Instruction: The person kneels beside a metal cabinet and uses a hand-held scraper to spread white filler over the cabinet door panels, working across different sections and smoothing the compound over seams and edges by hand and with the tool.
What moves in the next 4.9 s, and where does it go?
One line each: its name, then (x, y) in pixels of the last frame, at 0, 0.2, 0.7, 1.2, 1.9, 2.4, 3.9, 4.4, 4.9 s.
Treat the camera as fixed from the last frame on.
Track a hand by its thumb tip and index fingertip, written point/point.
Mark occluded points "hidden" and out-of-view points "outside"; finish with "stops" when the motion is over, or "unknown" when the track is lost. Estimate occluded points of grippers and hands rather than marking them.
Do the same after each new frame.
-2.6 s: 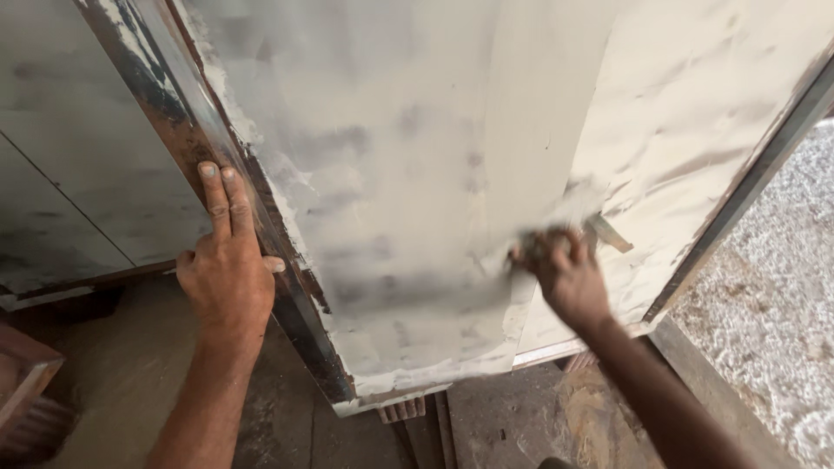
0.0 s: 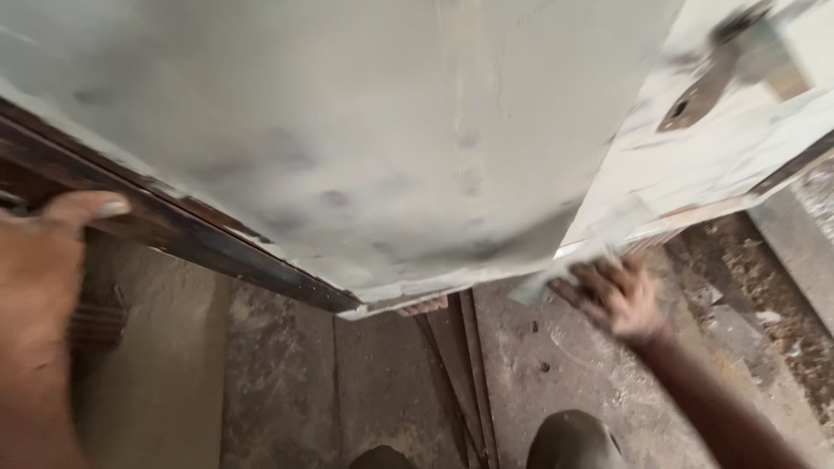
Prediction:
wide metal putty scraper: (584, 254) (575, 177) (823, 7) hidden (569, 225) (559, 290) hidden (463, 349) (453, 306)
left hand: (133, 211)/outside (136, 182)/outside (169, 159)/outside (170, 164)/outside (135, 193)/outside (110, 204)/(47, 210) (136, 146)/outside (178, 145)/(29, 46) (149, 179)/outside
right hand: (553, 277)/(540, 268) (565, 183)/(530, 192) (769, 85)/(734, 38) unknown

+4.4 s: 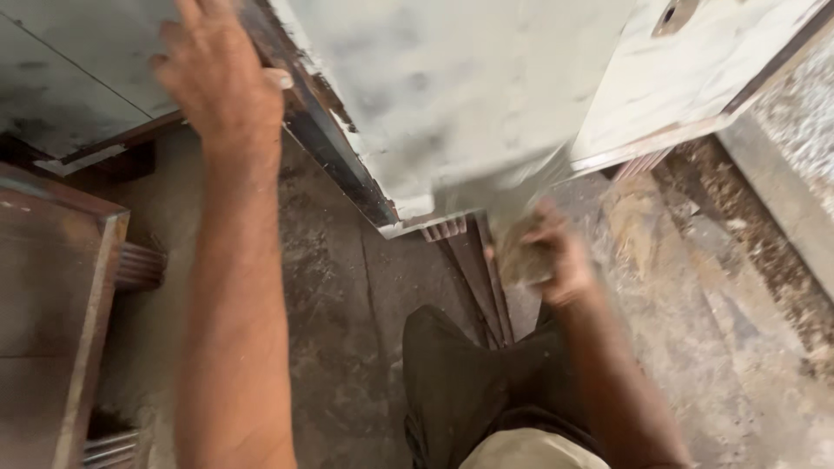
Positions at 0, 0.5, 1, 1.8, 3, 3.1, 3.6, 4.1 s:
wide metal putty scraper: (511, 208) (482, 214) (476, 219) (460, 225) (470, 206) (464, 197) (459, 217) (438, 183)
left hand: (281, 63)/outside (259, 93)/outside (234, 105)/outside (214, 127)/(107, 32) (341, 172)/(323, 185) (343, 175)/(324, 189) (360, 168)/(340, 174) (365, 169)/(339, 178)
right hand: (520, 209)/(504, 199) (481, 197)/(473, 198) (478, 200)/(478, 194) (463, 224)/(458, 208) (473, 190)/(465, 188) (473, 188)/(466, 185) (467, 243)/(442, 232) (448, 199)/(414, 193)

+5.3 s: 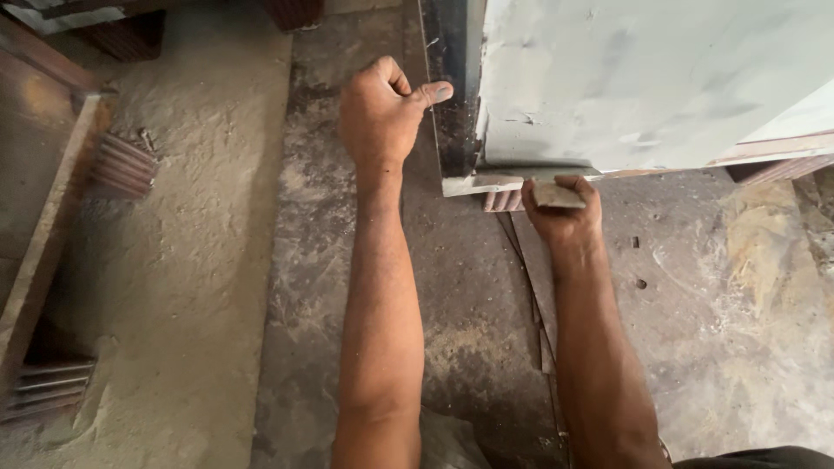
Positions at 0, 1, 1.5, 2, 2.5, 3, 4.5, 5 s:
wide metal putty scraper: (547, 180) (541, 187) (542, 167) (565, 129) (551, 205) (537, 187) (583, 191) (617, 147)
right hand: (559, 173)/(546, 167) (554, 180)/(539, 173) (563, 159)/(544, 150) (590, 123)/(573, 112) (559, 201)/(562, 196) (551, 182)/(537, 172) (601, 189)/(583, 179) (637, 146)/(626, 134)

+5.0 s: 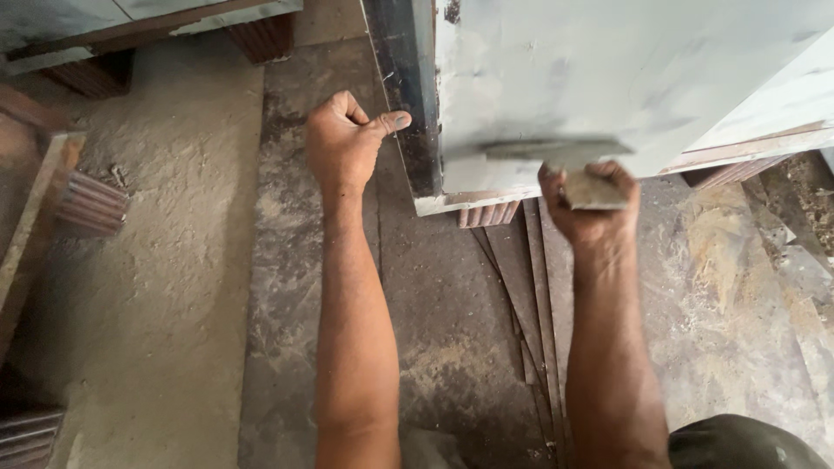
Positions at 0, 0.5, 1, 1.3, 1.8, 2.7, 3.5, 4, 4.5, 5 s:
wide metal putty scraper: (573, 162) (764, 235) (677, 180) (500, 183) (497, 206) (331, 265) (367, 253) (477, 233) (487, 269) (617, 220)
left hand: (406, 116)/(362, 133) (401, 117)/(358, 130) (607, 237)/(587, 228) (517, 241)/(536, 234) (507, 253)/(512, 250) (379, 302)/(391, 275) (411, 298)/(424, 271) (514, 304)/(513, 297) (511, 313)/(515, 289) (632, 271)/(639, 243)
right hand: (591, 160)/(581, 150) (759, 241)/(735, 220) (649, 225)/(675, 191) (541, 246)/(588, 209) (528, 241)/(542, 183) (419, 256)/(433, 192) (440, 261)/(427, 240) (552, 276)/(591, 182) (712, 239)/(727, 200) (782, 178)/outside

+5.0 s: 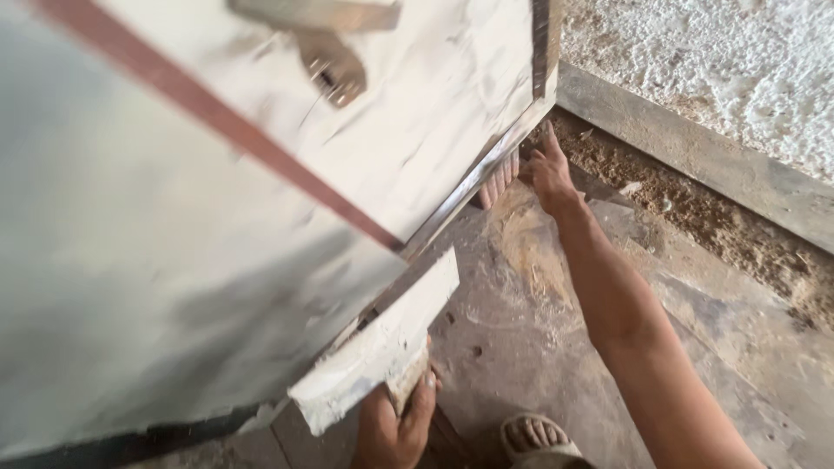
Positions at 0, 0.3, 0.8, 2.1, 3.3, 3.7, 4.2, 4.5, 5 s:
wide metal putty scraper: (384, 345) (399, 342) (412, 346) (462, 281) (590, 161) (544, 118) (530, 123) (539, 105) (532, 105)
left hand: (425, 382)/(421, 346) (436, 370)/(426, 340) (451, 375)/(444, 349) (489, 320)/(492, 311) (445, 94)/(428, 70) (329, 58)/(326, 34) (467, 43)/outside (479, 16)/outside (471, 22)/outside
right hand: (526, 166)/(551, 110) (528, 149)/(546, 90) (543, 157)/(554, 104) (554, 183)/(572, 142) (556, 192)/(573, 170) (525, 139)/(557, 100) (524, 154)/(533, 120) (540, 152)/(538, 105) (529, 144)/(529, 102)

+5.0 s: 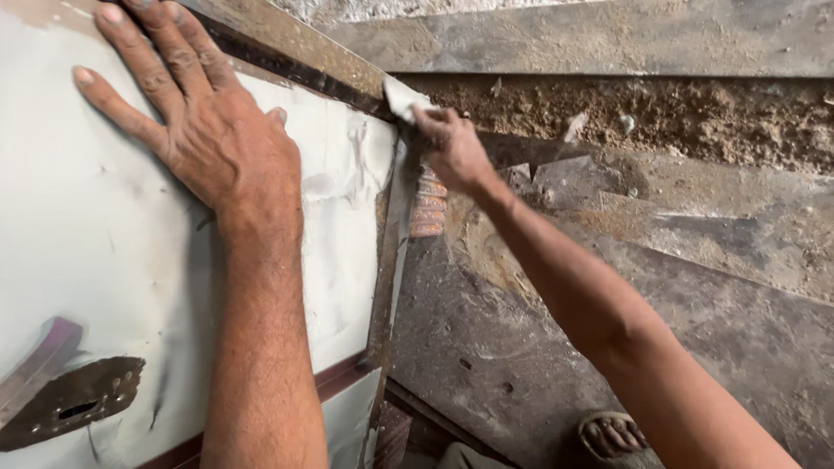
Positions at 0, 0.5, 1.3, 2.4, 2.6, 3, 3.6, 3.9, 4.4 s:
wide metal putty scraper: (410, 111) (413, 112) (413, 99) (432, 163) (438, 153) (413, 155) (438, 160) (413, 169) (426, 235)
left hand: (270, 103)/(178, 27) (278, 99)/(194, 29) (279, 107)/(202, 37) (283, 96)/(202, 30) (281, 100)/(206, 36) (283, 93)/(205, 22) (280, 99)/(203, 33) (292, 100)/(212, 28) (288, 105)/(200, 37)
right hand: (435, 152)/(405, 110) (442, 155)/(410, 118) (444, 149)/(416, 105) (433, 136)/(425, 141) (436, 129)/(429, 136) (415, 119)/(404, 131) (435, 128)/(426, 139) (410, 137)/(407, 149) (429, 206)/(425, 213)

